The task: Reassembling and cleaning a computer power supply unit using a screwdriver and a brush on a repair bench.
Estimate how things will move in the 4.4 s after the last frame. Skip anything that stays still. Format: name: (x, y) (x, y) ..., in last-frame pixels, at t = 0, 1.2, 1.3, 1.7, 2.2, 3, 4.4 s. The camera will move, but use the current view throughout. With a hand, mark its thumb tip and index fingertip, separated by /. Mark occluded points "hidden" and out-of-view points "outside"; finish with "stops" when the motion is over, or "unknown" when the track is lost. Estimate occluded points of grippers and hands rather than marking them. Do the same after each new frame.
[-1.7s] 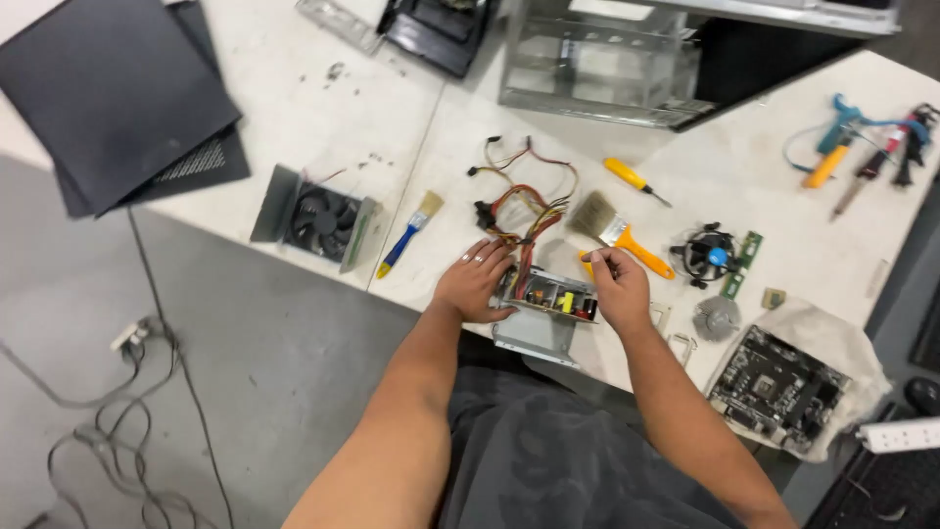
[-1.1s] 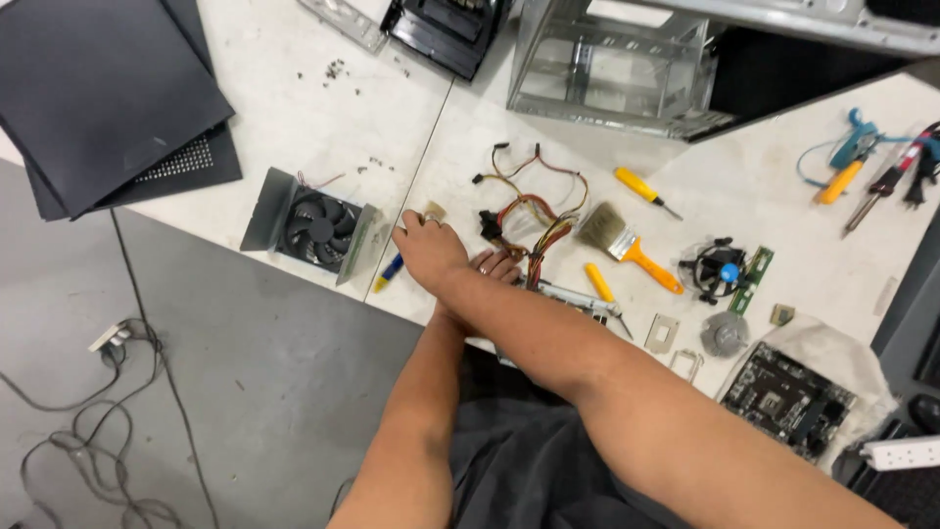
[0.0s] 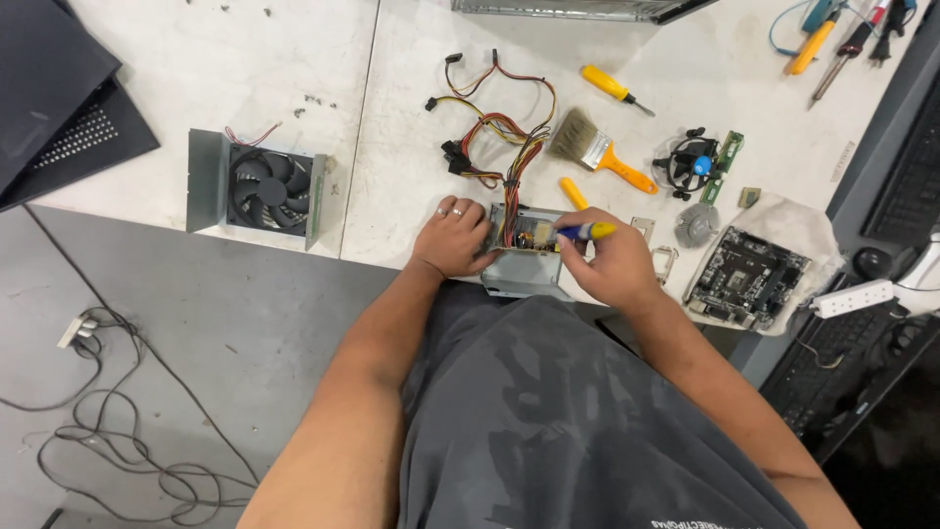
small paintbrush with blue and yellow handle: (574, 232) (553, 222) (559, 223) (558, 222) (550, 213) (519, 232) (603, 236)
right hand: (560, 236)/(557, 223) (539, 228)/(554, 235) (541, 229)/(556, 236) (538, 228)/(554, 238) (530, 219)/(533, 227) (510, 236)/(520, 236) (596, 241)/(591, 243)

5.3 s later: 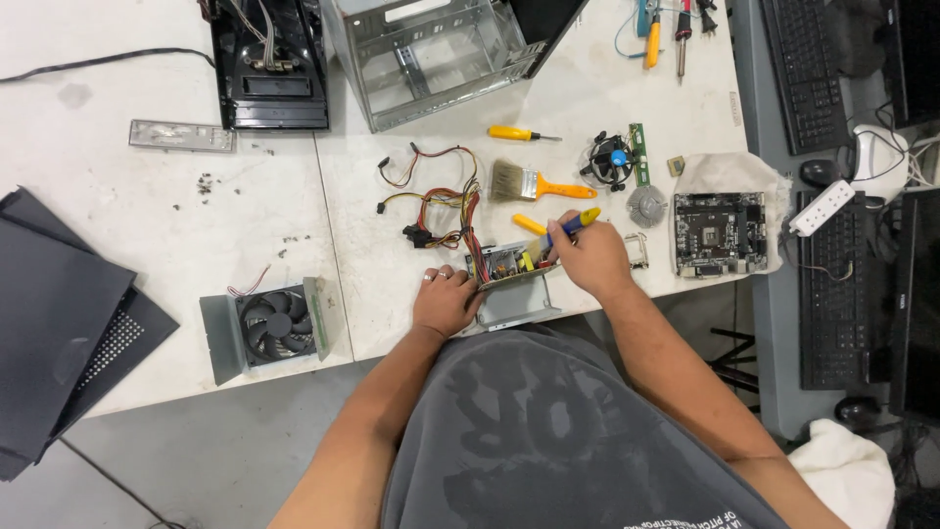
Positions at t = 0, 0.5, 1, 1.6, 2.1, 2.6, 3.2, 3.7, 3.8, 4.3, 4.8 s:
small paintbrush with blue and yellow handle: (566, 229) (565, 231) (558, 236) (594, 235) (571, 232) (571, 237) (576, 244) (572, 250) (575, 243) (583, 243) (576, 249)
right hand: (553, 229)/(557, 239) (559, 234)/(564, 258) (550, 234)/(554, 264) (591, 225)/(585, 235) (574, 228)/(577, 237) (562, 241)/(559, 243) (568, 242)/(564, 244) (566, 248)/(558, 248) (570, 246)/(564, 245) (578, 242)/(575, 250) (570, 251)/(564, 249)

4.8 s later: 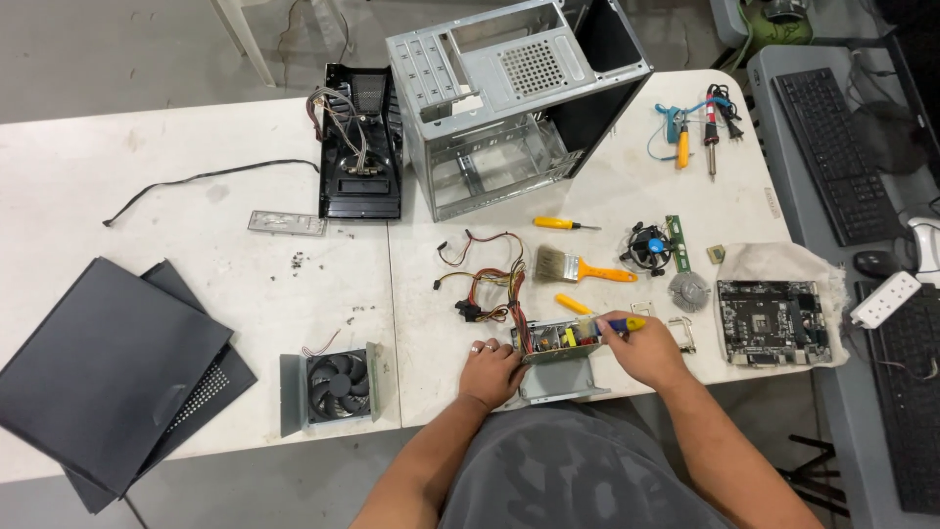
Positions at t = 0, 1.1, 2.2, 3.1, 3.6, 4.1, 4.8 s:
small paintbrush with blue and yellow handle: (611, 326) (579, 319) (567, 330) (557, 330) (557, 337) stops
right hand: (605, 328)/(600, 326) (576, 318)/(574, 324) (561, 329)/(556, 324) (557, 327)/(554, 330) (548, 336)/(548, 328) (551, 344)/(550, 336) (555, 339)/(554, 334)

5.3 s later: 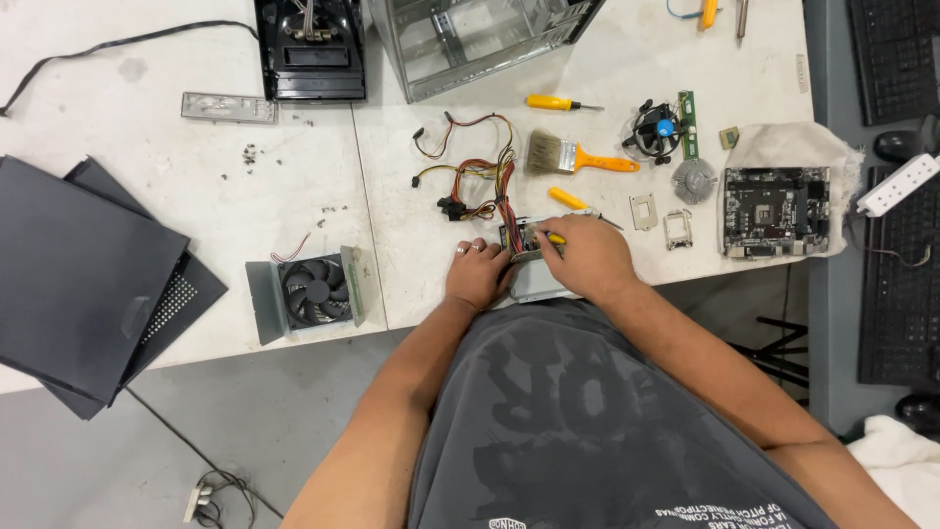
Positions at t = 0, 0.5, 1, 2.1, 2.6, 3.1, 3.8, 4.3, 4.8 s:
small paintbrush with blue and yellow handle: (543, 237) (565, 235) (605, 217) (615, 206) (632, 208) (607, 202) (604, 204) (610, 217) (601, 220)
right hand: (541, 236)/(541, 230) (559, 233)/(560, 225) (602, 233)/(599, 209) (631, 201)/(616, 200) (653, 191)/(636, 204) (619, 187)/(618, 197) (606, 192)/(605, 207) (615, 200)/(610, 216) (603, 215)/(598, 219)

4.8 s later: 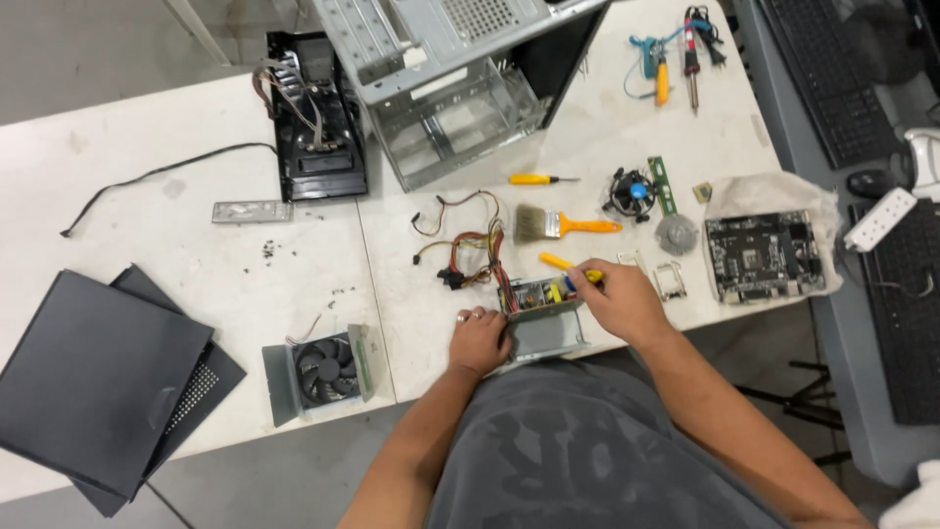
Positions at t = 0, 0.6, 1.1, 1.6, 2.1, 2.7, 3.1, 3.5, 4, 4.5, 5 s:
small paintbrush with blue and yellow handle: (576, 281) (580, 274) (624, 261) (588, 275) (587, 267) (621, 276) (646, 287) (631, 322) (623, 319) (628, 319) (606, 335)
right hand: (575, 276)/(573, 279) (577, 262)/(583, 274) (634, 244)/(622, 256) (591, 260)/(590, 273) (589, 251)/(589, 261) (635, 257)/(623, 269) (677, 278)/(652, 280) (651, 317)/(636, 316) (631, 314)/(628, 312) (633, 322)/(628, 318) (604, 345)/(601, 338)

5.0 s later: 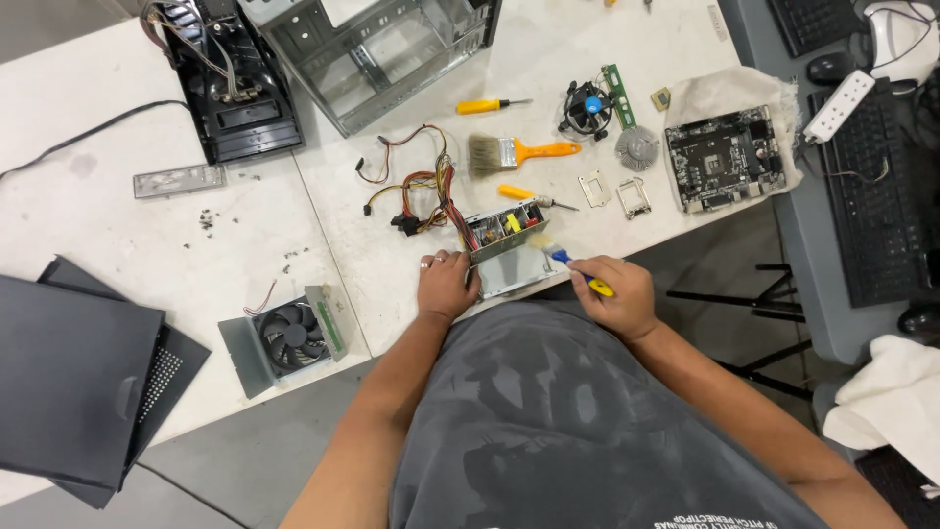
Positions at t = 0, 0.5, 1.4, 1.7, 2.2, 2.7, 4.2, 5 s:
small paintbrush with blue and yellow handle: (571, 263) (541, 275) (510, 276) (505, 281) (511, 275) (505, 282) (527, 268) (539, 270)
right hand: (571, 274)/(567, 267) (542, 288)/(540, 277) (510, 287)/(507, 278) (507, 295)/(501, 287) (514, 288)/(505, 276) (507, 293)/(501, 284) (523, 278)/(521, 268) (538, 285)/(533, 273)

